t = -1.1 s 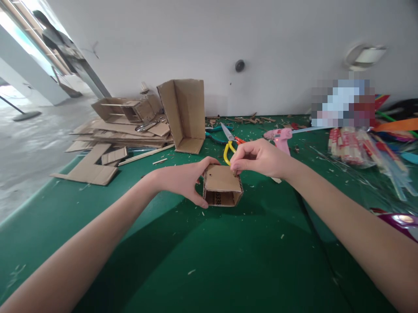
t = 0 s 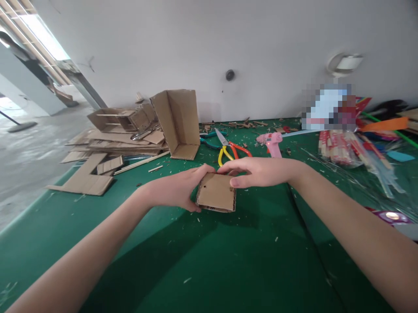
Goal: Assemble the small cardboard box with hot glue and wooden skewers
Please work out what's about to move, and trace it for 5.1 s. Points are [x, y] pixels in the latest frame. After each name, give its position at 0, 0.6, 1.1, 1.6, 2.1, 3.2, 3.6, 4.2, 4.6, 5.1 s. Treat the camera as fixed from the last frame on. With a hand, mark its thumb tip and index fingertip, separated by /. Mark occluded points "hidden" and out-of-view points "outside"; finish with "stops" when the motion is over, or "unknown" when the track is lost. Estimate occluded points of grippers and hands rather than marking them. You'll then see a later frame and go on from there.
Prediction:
right hand: [229, 185]/[215, 176] [229, 170]/[212, 172] [228, 173]/[228, 179] [229, 174]/[227, 180] [229, 177]/[228, 183] stops

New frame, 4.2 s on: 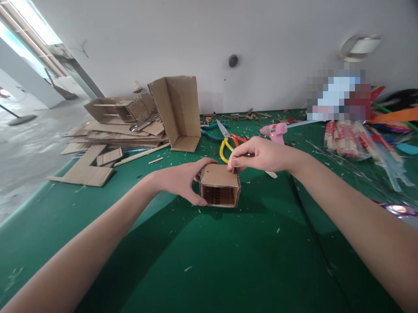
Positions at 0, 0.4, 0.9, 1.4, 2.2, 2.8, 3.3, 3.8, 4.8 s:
small cardboard box: [219, 186] [220, 186] [220, 186] [220, 186] [220, 186] [220, 186] [220, 187] [220, 187] [212, 156]
left hand: [208, 207]/[221, 168] [207, 206]/[221, 167] [208, 207]/[220, 168] [208, 207]/[220, 168] [207, 207]/[221, 168] [207, 207]/[221, 168] [206, 208]/[220, 168] [206, 208]/[221, 168] [204, 165]/[208, 146]
right hand: [230, 168]/[229, 174] [231, 168]/[229, 174] [231, 169]/[229, 175] [231, 169]/[229, 175] [231, 169]/[229, 175] [231, 169]/[228, 176] [231, 170]/[228, 176] [231, 170]/[228, 176] [227, 164]/[220, 121]

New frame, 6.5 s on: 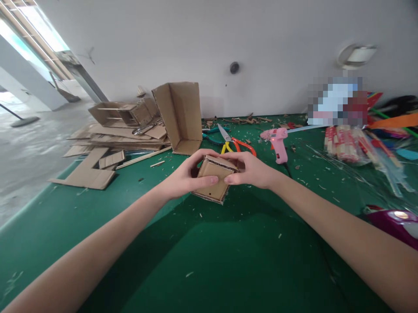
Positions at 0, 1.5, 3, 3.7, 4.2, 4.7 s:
small cardboard box: [214, 178] [215, 180] [219, 179] [206, 164] [209, 162] [224, 184]
left hand: [218, 179]/[219, 158] [221, 178]/[214, 162] [220, 173]/[215, 161] [211, 162]/[199, 148] [212, 163]/[202, 145] [210, 199]/[232, 163]
right hand: [223, 181]/[211, 161] [220, 172]/[217, 164] [220, 173]/[215, 166] [226, 154]/[224, 162] [220, 153]/[221, 159] [233, 155]/[231, 163]

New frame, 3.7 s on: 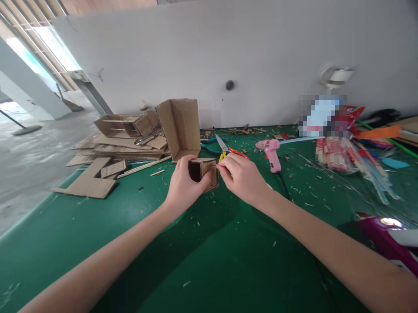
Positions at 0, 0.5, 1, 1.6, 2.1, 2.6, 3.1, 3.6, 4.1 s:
small cardboard box: [204, 174] [206, 172] [219, 193] [220, 207] [211, 172] [209, 172] stops
thin metal poking rod: hidden hidden hidden [244, 142] [227, 156] [223, 157] stops
left hand: [208, 172]/[197, 159] [209, 173]/[200, 157] [207, 208]/[226, 174] [214, 208]/[224, 172] [212, 165]/[206, 161] [211, 164]/[202, 163] stops
right hand: [221, 165]/[220, 173] [216, 165]/[217, 169] [227, 167]/[226, 173] [254, 127]/[263, 142] [244, 148]/[255, 163] [239, 150]/[250, 164] [237, 150]/[245, 163] stops

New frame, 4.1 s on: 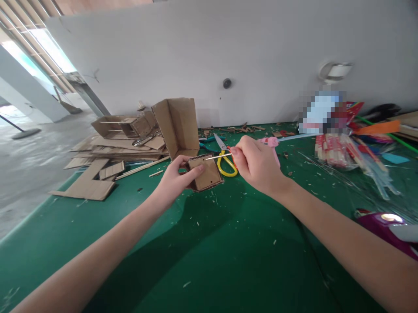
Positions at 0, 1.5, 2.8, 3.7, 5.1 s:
small cardboard box: [205, 173] [210, 175] [215, 166] [229, 192] [208, 196]
left hand: [205, 166]/[198, 164] [214, 174]/[197, 158] [205, 166]/[201, 152] [228, 212]/[223, 175] [199, 213]/[217, 188]
right hand: [234, 149]/[242, 160] [219, 160]/[225, 170] [227, 149]/[213, 153] [223, 167]/[222, 174] unknown

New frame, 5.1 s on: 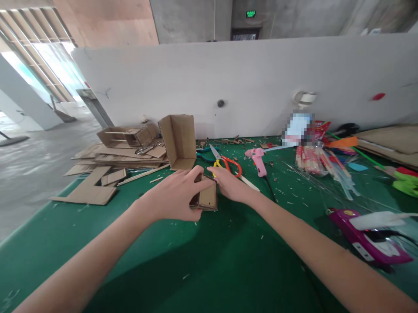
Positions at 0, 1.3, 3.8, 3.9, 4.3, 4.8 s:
small cardboard box: [206, 194] [210, 180] [231, 174] [225, 179] [209, 173] [214, 167]
left hand: [198, 207]/[213, 188] [203, 178]/[204, 178] unknown

